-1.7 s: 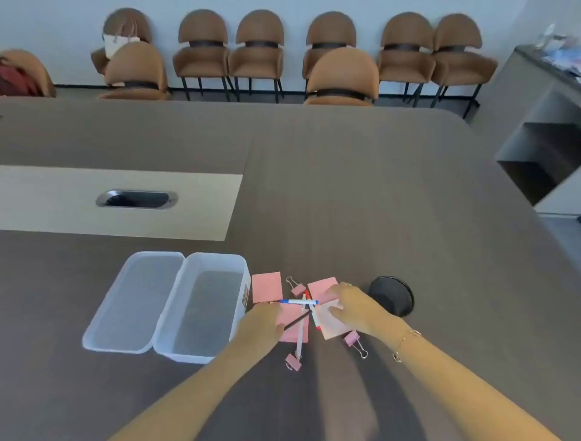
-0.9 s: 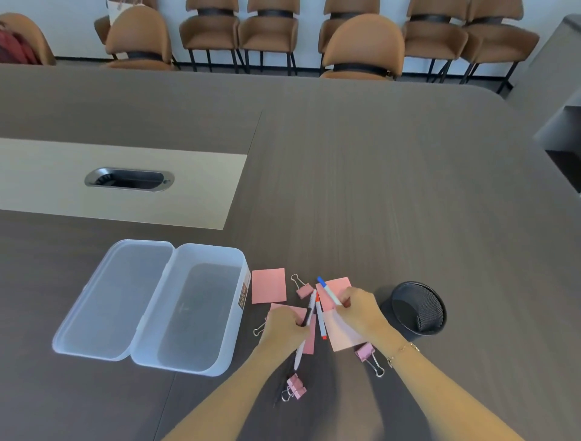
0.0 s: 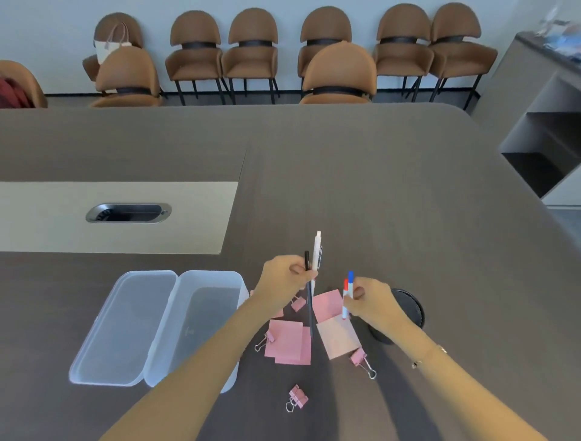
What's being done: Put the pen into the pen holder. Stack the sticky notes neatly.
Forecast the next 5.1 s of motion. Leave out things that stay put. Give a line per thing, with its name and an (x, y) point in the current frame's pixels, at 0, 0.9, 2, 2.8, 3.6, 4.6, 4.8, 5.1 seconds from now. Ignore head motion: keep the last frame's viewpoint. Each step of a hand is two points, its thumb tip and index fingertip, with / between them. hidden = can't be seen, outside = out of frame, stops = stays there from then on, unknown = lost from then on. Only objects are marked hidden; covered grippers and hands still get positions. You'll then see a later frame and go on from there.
blue-capped marker: (350, 287) (407, 301) (395, 315) stops
red-capped marker: (345, 298) (401, 309) (392, 299) stops
black pen: (308, 277) (385, 301) stops
white pen: (316, 260) (395, 310) (409, 316) stops
pale pink sticky notes: (339, 337) (339, 337) (331, 336) (332, 336) (330, 318) (315, 325) (314, 329) (319, 327)
bright pink sticky notes: (289, 342) (289, 342) (297, 343) (289, 360) (279, 305) (302, 300) (308, 308) (311, 314)
salmon pink sticky notes: (276, 311) (276, 311) (276, 311) (276, 311) (275, 298) (300, 288) hidden hidden
left hand: (315, 271)/(311, 273) (395, 302)/(390, 301) (301, 345)/(304, 323) (293, 351)/(291, 336) (267, 304)/(261, 291) (311, 289)/(305, 284) (318, 302)/(316, 303) (309, 328)/(303, 303)
right hand: (349, 299)/(349, 301) (413, 315)/(415, 319) (333, 337)/(347, 315) (331, 332)/(343, 312) (326, 311)/(344, 278) (316, 315)/(323, 311) (314, 319)/(322, 315) (320, 319)/(326, 315)

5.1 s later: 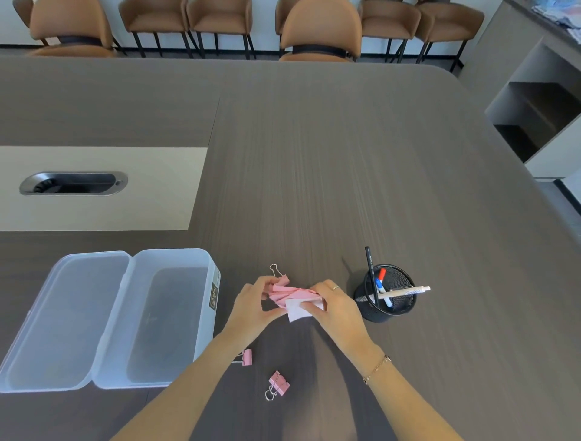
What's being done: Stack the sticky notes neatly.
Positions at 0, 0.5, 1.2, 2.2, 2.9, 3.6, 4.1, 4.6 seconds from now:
pale pink sticky notes: (301, 308) (302, 304) (305, 300) (301, 295) (301, 292) (299, 282) (261, 252) (177, 283)
bright pink sticky notes: (292, 296) (301, 299) (304, 298) (301, 290) hidden hidden hidden hidden
left hand: (290, 310)/(283, 282) (297, 307)/(299, 298) (304, 304)/(299, 287) (286, 279)/(286, 264) (285, 286)/(284, 278) (287, 279)/(285, 276) (250, 247)/(248, 247) (159, 278)/(161, 273)
right hand: (302, 300)/(309, 295) (307, 307)/(311, 280) (317, 301)/(314, 291) (308, 299)/(313, 290) (312, 295)/(314, 293) (313, 290)/(315, 294) (277, 260)/(274, 258) (192, 286)/(185, 291)

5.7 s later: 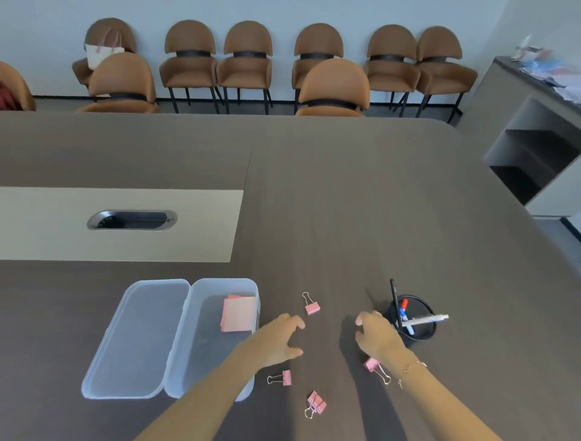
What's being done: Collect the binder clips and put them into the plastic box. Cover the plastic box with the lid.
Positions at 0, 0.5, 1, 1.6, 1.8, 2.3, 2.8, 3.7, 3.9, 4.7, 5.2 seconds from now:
pink binder clip: (312, 307) (312, 307) (312, 307) (312, 307) (316, 308) (297, 293) hidden hidden hidden hidden hidden
pink binder clip: (316, 403) (316, 403) (318, 403) (326, 369) (327, 369) (334, 331) (281, 318) (210, 378) (207, 384) (207, 384) hidden
translucent plastic box lid: (136, 338) (136, 338) (136, 338) (136, 338) (136, 338) (136, 338) (136, 338) (136, 338) (136, 338) (142, 327) (215, 338)
left hand: (300, 348)/(303, 326) (304, 385)/(299, 376) (293, 335)/(295, 329) (321, 318)/(307, 303) (326, 312)/(310, 293) (307, 285)/(297, 290) (234, 347)/(219, 356) (121, 350)/(119, 324) (116, 345)/(86, 332) (118, 322)/(137, 325) (211, 344)/(199, 317)
right hand: (360, 331)/(359, 323) (364, 368)/(365, 354) (323, 414)/(312, 383) (327, 373)/(327, 359) (328, 371)/(327, 359) (325, 340)/(330, 333) (276, 329)/(281, 320) (213, 374)/(219, 363) (229, 336)/(223, 314) (249, 320)/(239, 333) (240, 327)/(238, 346)

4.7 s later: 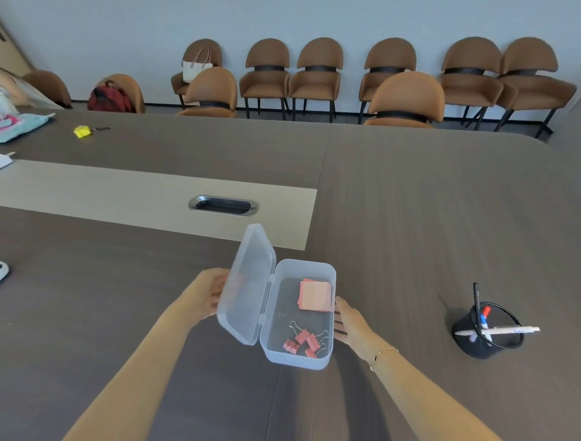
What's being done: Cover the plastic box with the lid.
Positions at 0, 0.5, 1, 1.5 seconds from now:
translucent plastic box lid: (247, 284) (299, 307) stops
left hand: (232, 276)/(243, 281) (299, 310)/(287, 287) (301, 309)/(288, 284) (304, 306)/(289, 282)
right hand: (331, 296)/(321, 307) (323, 301)/(319, 318) (324, 314)/(333, 321) (324, 311)/(324, 321)

